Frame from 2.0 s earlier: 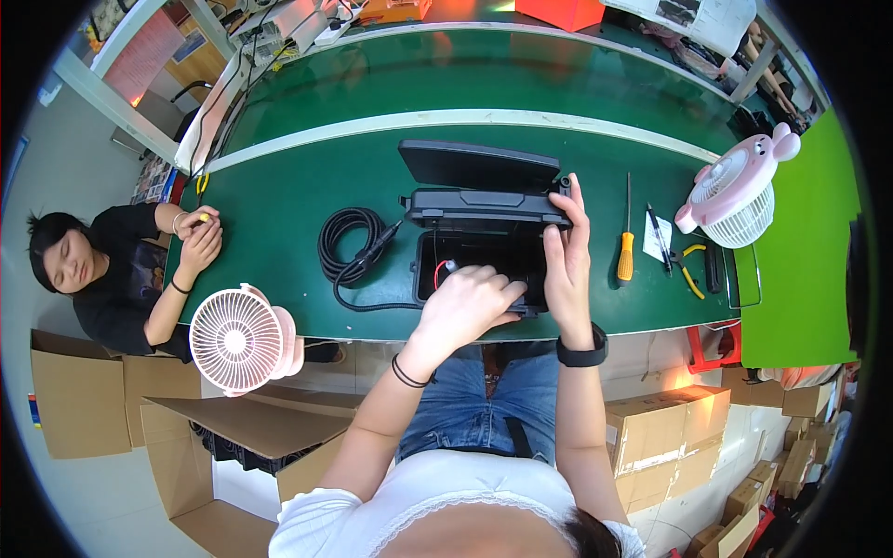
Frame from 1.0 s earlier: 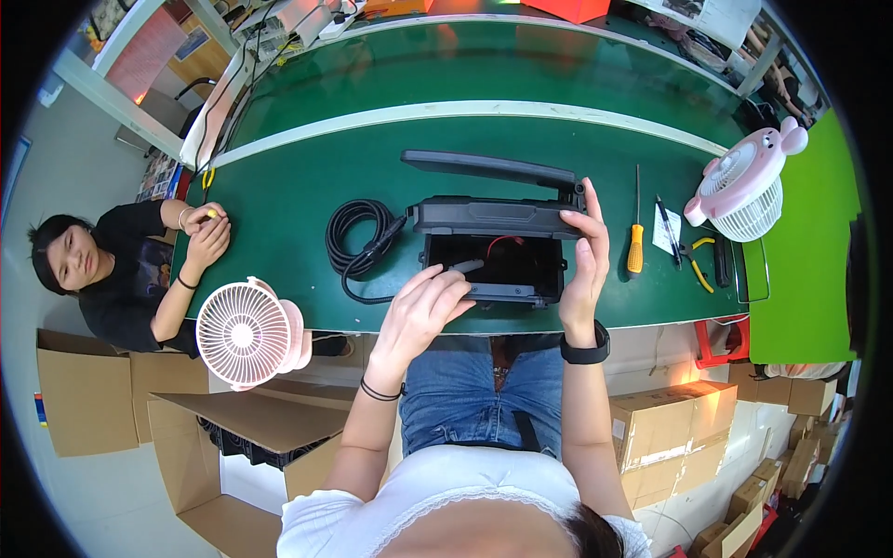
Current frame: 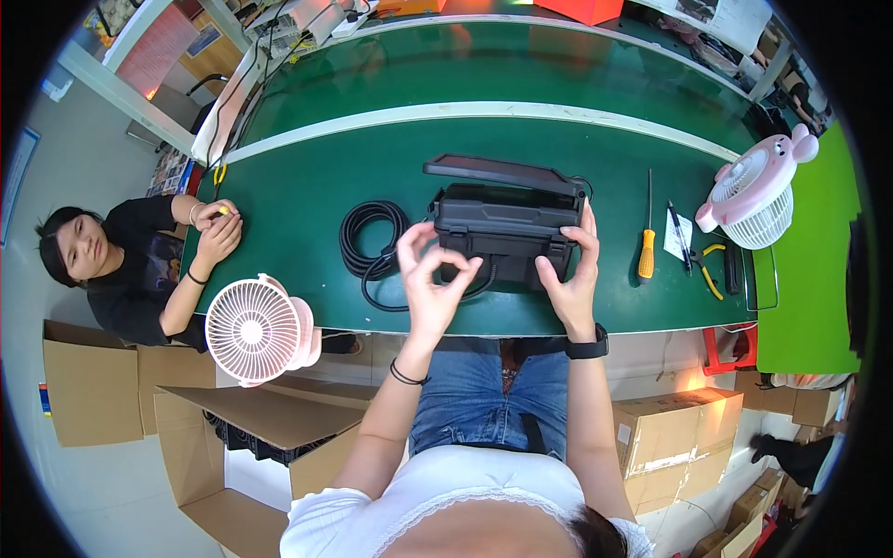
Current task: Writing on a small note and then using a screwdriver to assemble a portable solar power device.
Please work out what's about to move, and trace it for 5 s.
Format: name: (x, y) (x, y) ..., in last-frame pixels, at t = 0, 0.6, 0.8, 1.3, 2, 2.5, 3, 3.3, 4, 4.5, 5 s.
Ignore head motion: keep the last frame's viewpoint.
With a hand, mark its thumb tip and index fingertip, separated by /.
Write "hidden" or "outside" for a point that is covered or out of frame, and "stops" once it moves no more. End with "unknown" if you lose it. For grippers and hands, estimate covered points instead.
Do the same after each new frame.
black solar power box with panel and cable: (504, 226) (508, 223) (506, 221) (508, 222) (505, 201) (510, 194) (500, 189) (480, 180) stops
yellow-handled screwdriver: (647, 237) (647, 237) (647, 237) (647, 237) (647, 237) (647, 237) (647, 237) (645, 243) (544, 280) (536, 282) (547, 285)
left hand: (475, 263)/(455, 245) (474, 255)/(454, 229) (473, 255)/(452, 228) (472, 256)/(451, 232) (468, 215)/(431, 177) (531, 244)/(531, 223) (512, 205)/(501, 161) (449, 170)/(454, 152) (437, 185)/(407, 155) (455, 200)/(422, 152) (454, 202)/(425, 160)
right hand: (541, 255)/(562, 229) (537, 261)/(568, 251) (545, 269)/(564, 256) (548, 257)/(549, 247) (556, 205)/(576, 169) (554, 203)/(573, 168) (585, 236)/(600, 210) (628, 270)/(639, 259) (554, 317)/(562, 296) (542, 315)/(549, 287) (553, 318)/(559, 285)

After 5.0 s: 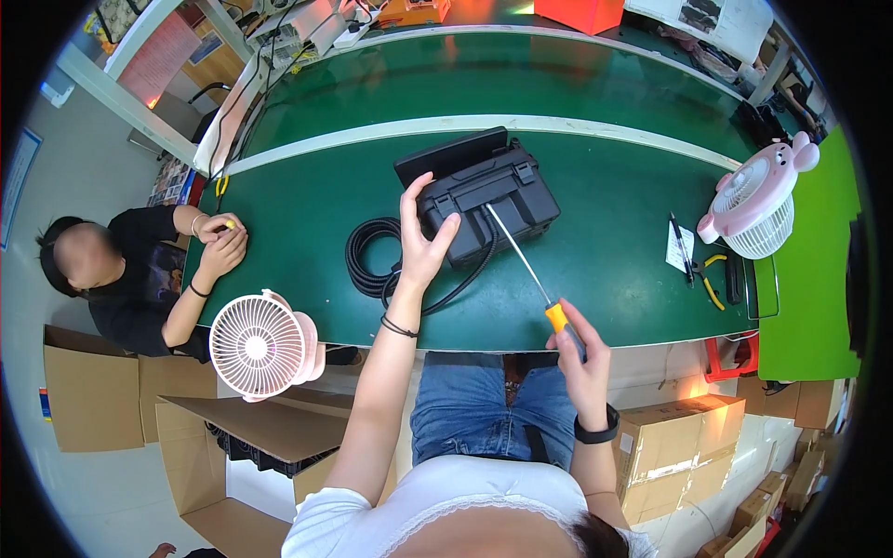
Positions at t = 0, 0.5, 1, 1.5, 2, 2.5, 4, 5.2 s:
black solar power box with panel and cable: (479, 194) (478, 193) (479, 194) (479, 194) (502, 243) (478, 258) (430, 253) (236, 210)
yellow-handled screwdriver: (550, 301) (534, 308) (531, 312) (542, 308) (629, 267) (612, 252) (635, 214) (636, 219)
left hand: (457, 218)/(428, 175) (454, 218)/(432, 181) (455, 220)/(437, 186) (458, 224)/(443, 189) (467, 286)/(451, 239) (438, 310)/(400, 255) (442, 303)/(375, 272) (381, 198)/(376, 198)
right hand: (556, 333)/(561, 299) (542, 340)/(544, 307) (535, 342)/(543, 310) (551, 342)/(560, 308) (598, 275)/(604, 261) (553, 251)/(576, 254) (624, 224)/(634, 211) (630, 236)/(636, 219)

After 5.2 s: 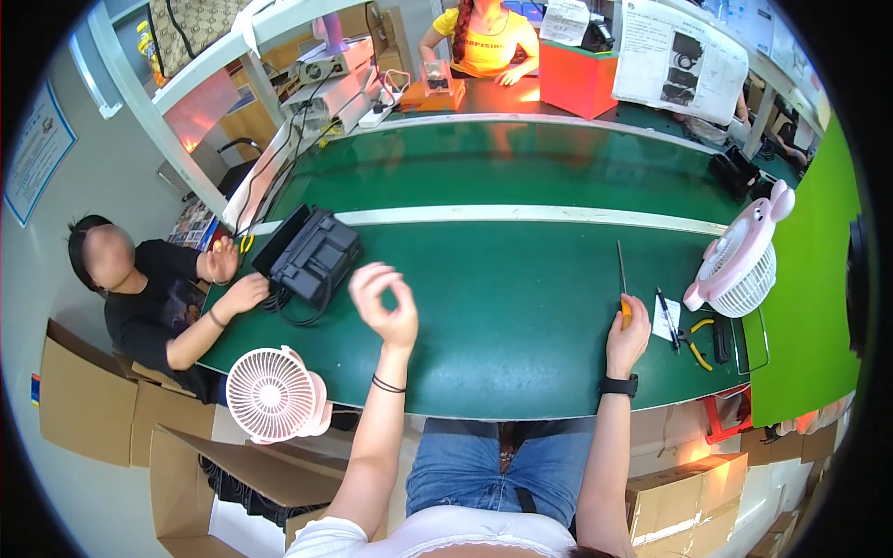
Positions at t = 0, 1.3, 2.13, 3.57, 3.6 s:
left hand: (393, 278)/(389, 279) (510, 333)/(506, 329) (511, 334)/(506, 331) unknown
right hand: (620, 313)/(624, 296) (589, 320)/(583, 318) stops

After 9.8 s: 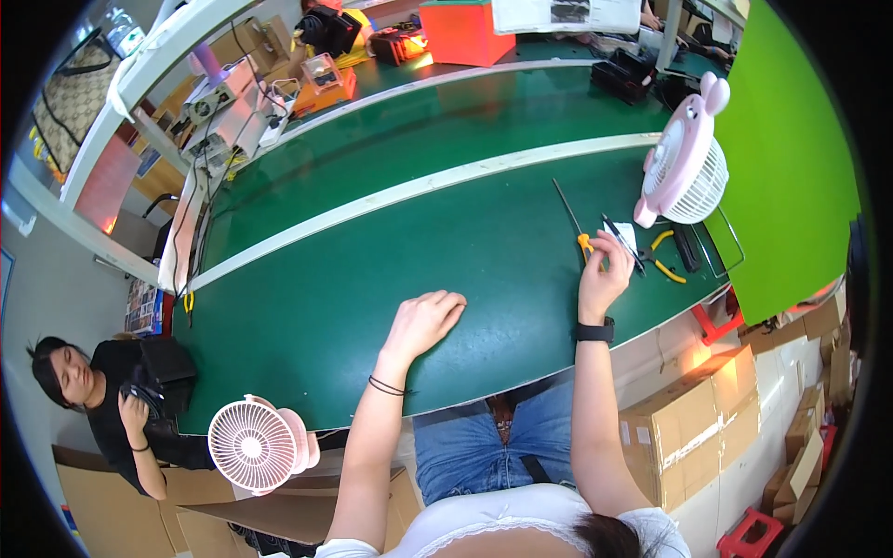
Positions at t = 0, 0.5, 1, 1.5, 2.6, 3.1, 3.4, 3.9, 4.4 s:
black pen: (622, 241) (621, 238) (634, 229) (644, 239) (638, 236) (634, 246) (634, 238) (636, 243) (643, 246)
right hand: (600, 246)/(594, 241) (630, 251)/(636, 238) (643, 247)/(644, 237) (643, 244)/(650, 239) (615, 252)/(636, 247) (615, 260)/(637, 248) (615, 254)/(639, 240) (619, 258)/(638, 245) (636, 256)/(646, 250)

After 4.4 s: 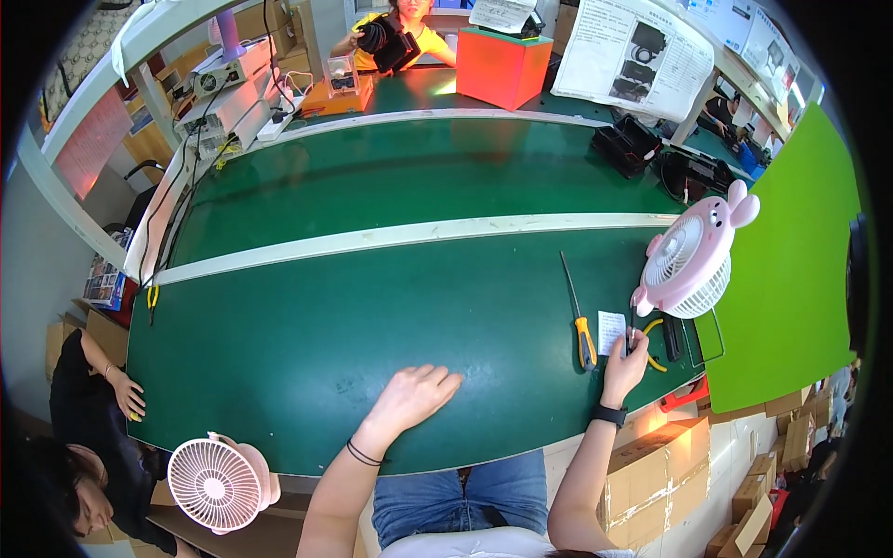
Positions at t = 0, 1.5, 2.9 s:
right hand: (622, 337)/(633, 333) (568, 311)/(565, 309) (546, 326)/(544, 325)

